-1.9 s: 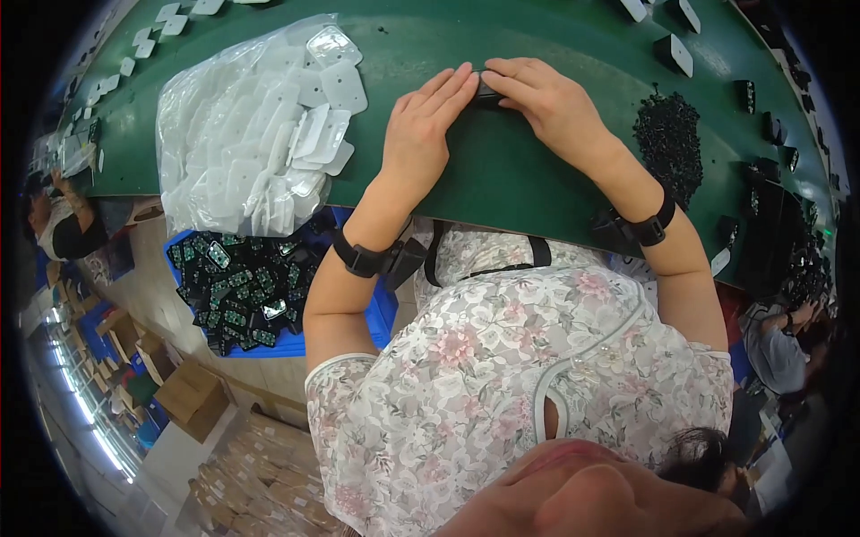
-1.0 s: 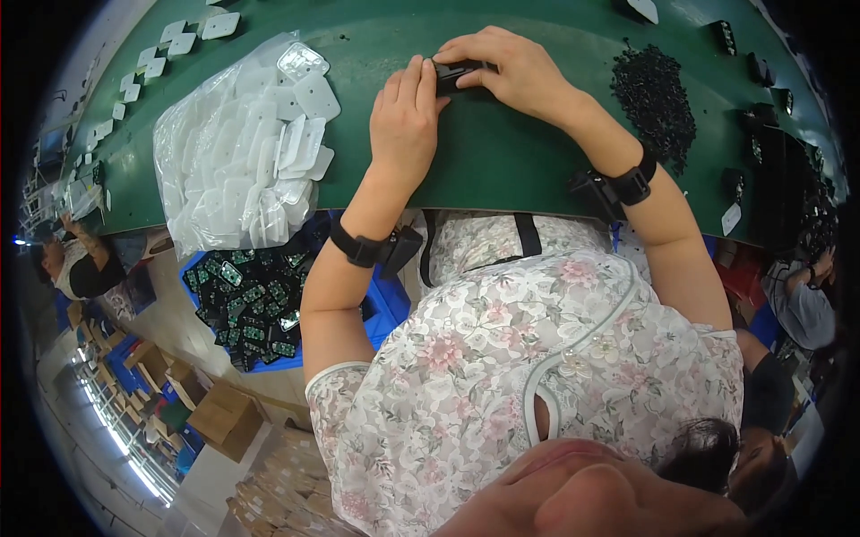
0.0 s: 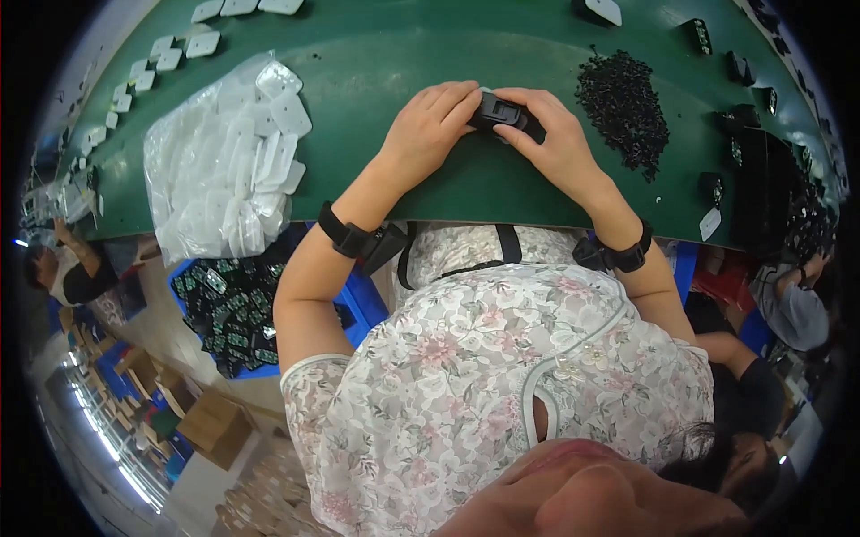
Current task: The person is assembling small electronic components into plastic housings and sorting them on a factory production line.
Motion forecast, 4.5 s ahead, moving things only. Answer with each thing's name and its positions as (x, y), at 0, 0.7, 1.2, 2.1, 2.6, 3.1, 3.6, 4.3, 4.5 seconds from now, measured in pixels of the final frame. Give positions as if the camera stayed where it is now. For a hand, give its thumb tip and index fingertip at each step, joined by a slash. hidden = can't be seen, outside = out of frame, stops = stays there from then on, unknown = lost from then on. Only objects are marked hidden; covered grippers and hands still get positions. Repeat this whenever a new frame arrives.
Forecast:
black housing with white cover: (503, 114) (479, 117) (480, 116) (655, 17) (670, 31) stops
left hand: (467, 126)/(478, 91) (454, 119)/(476, 75) (464, 136)/(489, 102) (492, 114)/(497, 78) (453, 131)/(466, 108) (550, 216)/(568, 212) (568, 272)/(579, 269) (572, 258)/(584, 258) (573, 256)/(587, 255)
right hand: (506, 126)/(503, 93) (521, 131)/(515, 96) (518, 133)/(512, 98) (649, 17)/(641, 1) (672, 62)/(673, 51) (656, 269)/(661, 269) (591, 241)/(611, 223) (579, 217)/(601, 214) (579, 216)/(604, 210)

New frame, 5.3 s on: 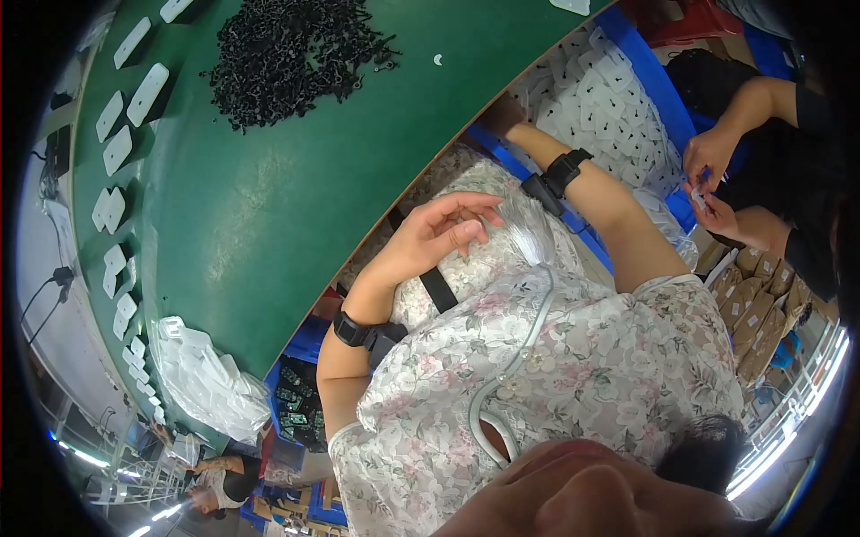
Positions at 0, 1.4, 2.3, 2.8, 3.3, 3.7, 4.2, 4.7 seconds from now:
black plastic housing: hidden hidden hidden hidden hidden outside (243, 59) (261, 80)
translucent white cover: hidden hidden hidden (216, 226) (216, 209) (219, 220) (193, 211) (192, 217)
bunch of translucent white covers: hidden (530, 89) (304, 171) (265, 221) hidden hidden hidden hidden
left hand: (485, 224)/(503, 200) (482, 222)/(502, 200) (218, 200)/(225, 143) (217, 262)/(204, 246) (224, 281)/(208, 272) (231, 263)/(199, 249) (206, 228)/(167, 219) (205, 233)/(163, 226)
right hand: (463, 111)/(489, 94) (523, 74)/(538, 65) (306, 191)/(284, 146) (239, 220)/(218, 182) unknown

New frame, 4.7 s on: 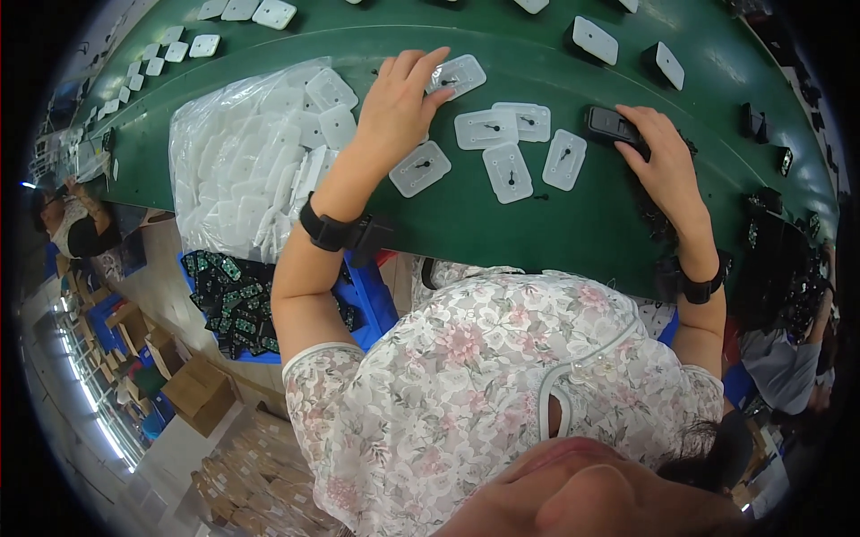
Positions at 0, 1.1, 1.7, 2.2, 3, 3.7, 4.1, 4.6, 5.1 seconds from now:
black plastic housing: (613, 126) (453, 54) (441, 67) (458, 57) (665, 66) hidden hidden hidden hidden
translucent white cover: (457, 77) (442, 69) (449, 75) (456, 66) (640, 40) (668, 53) stops
black plastic housing: hidden hidden hidden hidden hidden hidden (734, 102) (612, 101) (604, 102)
translucent white cover: (485, 129) (485, 129) (485, 129) (485, 129) (485, 129) (467, 137) (440, 121) (451, 114) (449, 98)
left hand: (440, 92)/(444, 51) (414, 69)/(430, 26) (401, 90)/(450, 45) (422, 93)/(441, 52) (505, 81)/(504, 58) (439, 160)/(468, 115) (435, 146)/(433, 88) (411, 117)/(472, 95) (425, 98)/(446, 74)
right hand: (625, 144)/(623, 106) (480, 65)/(470, 31) (472, 82)/(455, 49) (465, 66)/(458, 38) (651, 47)/(647, 16) (702, 45)/(703, 43) (725, 103)/(731, 98) (607, 106)/(617, 77) (611, 117)/(614, 85)

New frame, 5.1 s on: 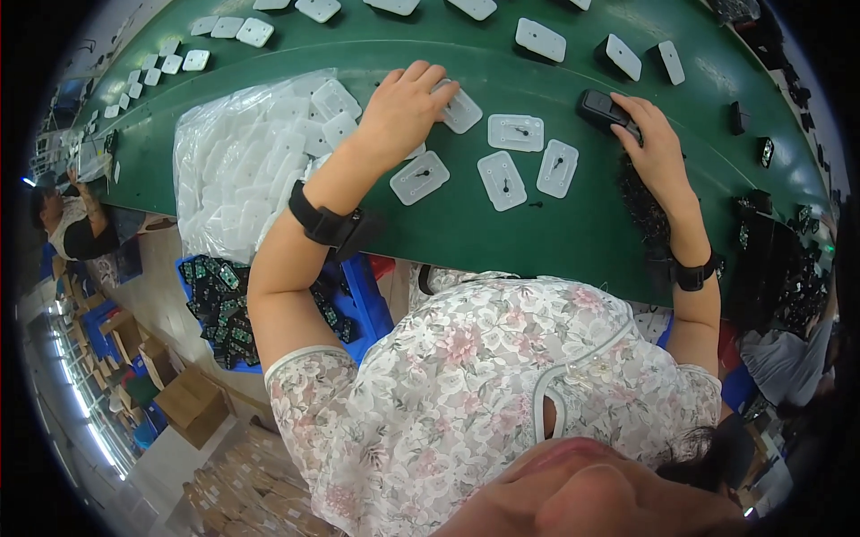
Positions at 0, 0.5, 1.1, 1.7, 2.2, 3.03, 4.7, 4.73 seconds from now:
black plastic housing: (606, 110) (556, 79) (520, 72) (474, 90) (480, 106) (568, 63) hidden hidden
translucent white cover: (457, 107) (453, 99) (471, 95) (464, 105) (507, 93) (591, 76) (645, 85) (645, 85)
black plastic housing: hidden hidden hidden hidden hidden (737, 113) (603, 114) (601, 113)
translucent white cover: (516, 132) (516, 132) (516, 132) (516, 132) (516, 132) (516, 132) (506, 106) (505, 106)
left hand: (434, 107)/(454, 84) (460, 113)/(454, 87) (454, 102)/(465, 62) (415, 116)/(452, 76) (442, 129)/(459, 90) (546, 122)/(539, 87) (478, 117)/(493, 89) (477, 117)/(493, 89)
right hand: (613, 125)/(615, 93) (575, 101)/(574, 65) (540, 89)/(534, 54) (493, 95)/(475, 66) (500, 106)/(475, 78) (594, 95)/(597, 48) (595, 128)/(600, 92) (597, 130)/(600, 93)

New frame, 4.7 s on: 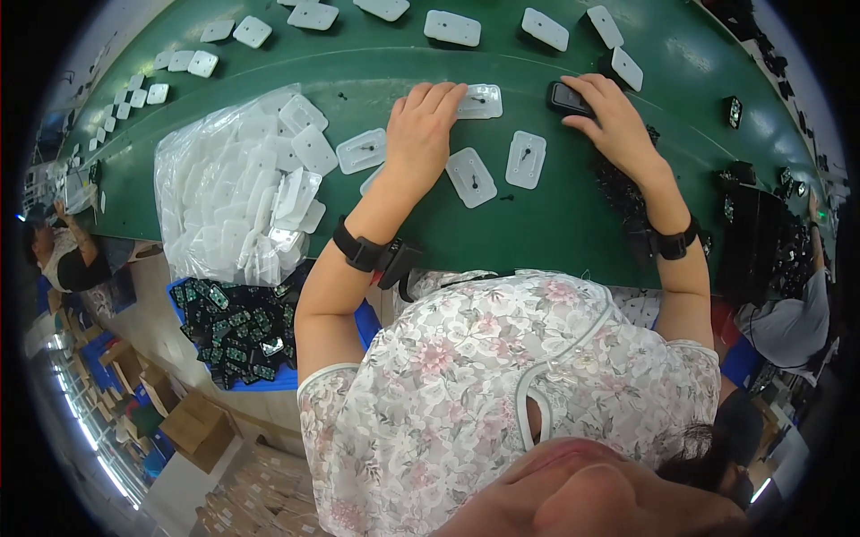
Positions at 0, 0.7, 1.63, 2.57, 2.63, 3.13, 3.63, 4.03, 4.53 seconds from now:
black plastic housing: (571, 98) (452, 106) (553, 74) (664, 82) (664, 78) hidden hidden hidden hidden
translucent white cover: (477, 102) (468, 118) (515, 87) (647, 68) (648, 65) stops
black plastic housing: (732, 111) (732, 111) (732, 111) (732, 111) (732, 111) (738, 131) (712, 74) (489, 92) (466, 90)
translucent white cover: (472, 177) (472, 177) (472, 177) (472, 177) (472, 177) (472, 177) (463, 183) (463, 129) (460, 124)
left hand: (450, 116)/(462, 86) (418, 127)/(455, 90) (505, 97)/(498, 91) (453, 154)/(460, 135) (442, 160)/(450, 141) (434, 181)/(433, 156) (443, 183)/(466, 159) (454, 141)/(456, 107) (440, 133)/(444, 102)
right hand: (574, 117)/(572, 79) (487, 110)/(470, 83) (523, 83)/(516, 45) (644, 68)/(637, 50) (644, 65)/(636, 49) (737, 115)/(747, 104) (713, 69)/(716, 59) (504, 93)/(507, 59) (498, 95)/(487, 64)

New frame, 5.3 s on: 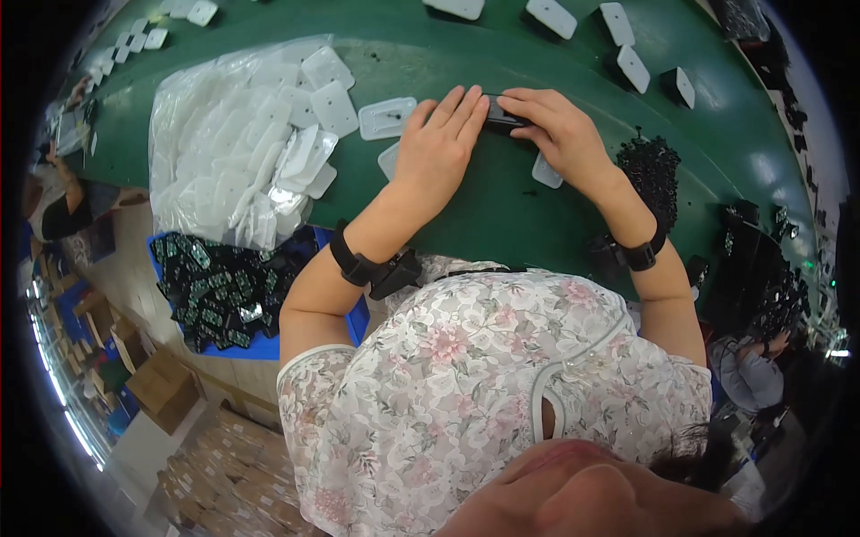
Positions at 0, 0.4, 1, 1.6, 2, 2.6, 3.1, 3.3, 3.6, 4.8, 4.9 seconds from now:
black plastic housing: (503, 114) (530, 68) (686, 130) hidden hidden hidden hidden hidden hidden hidden hidden
translucent white cover: (499, 128) (551, 91) (700, 137) (690, 119) stops
black housing with green circuit board: hidden hidden hidden hidden (730, 162) (568, 145) (538, 114) (506, 111) (512, 106) (528, 107) (528, 105)
translucent white cover: (547, 169) (547, 169) (547, 169) (547, 169) (547, 169) (532, 125) (503, 110) (496, 122) (490, 114) hidden hidden
left hand: (469, 135)/(481, 101) (526, 111)/(514, 81) (512, 143)/(524, 117) (496, 153)/(509, 129) (518, 169)/(521, 126) (498, 140)/(515, 96) (476, 122)/(492, 75) (458, 120)/(488, 80) (455, 120)/(487, 85) (510, 105)/(498, 115) (511, 102)/(500, 115)
right hand: (522, 126)/(508, 93) (559, 109)/(562, 59) (703, 138)/(697, 116) (750, 204)/(757, 193) (736, 174)/(745, 167) (568, 143)/(563, 120) (554, 134)/(551, 101) (527, 124)/(512, 94) (532, 120)/(519, 86) (558, 119)/(540, 85) (557, 118)/(539, 84)

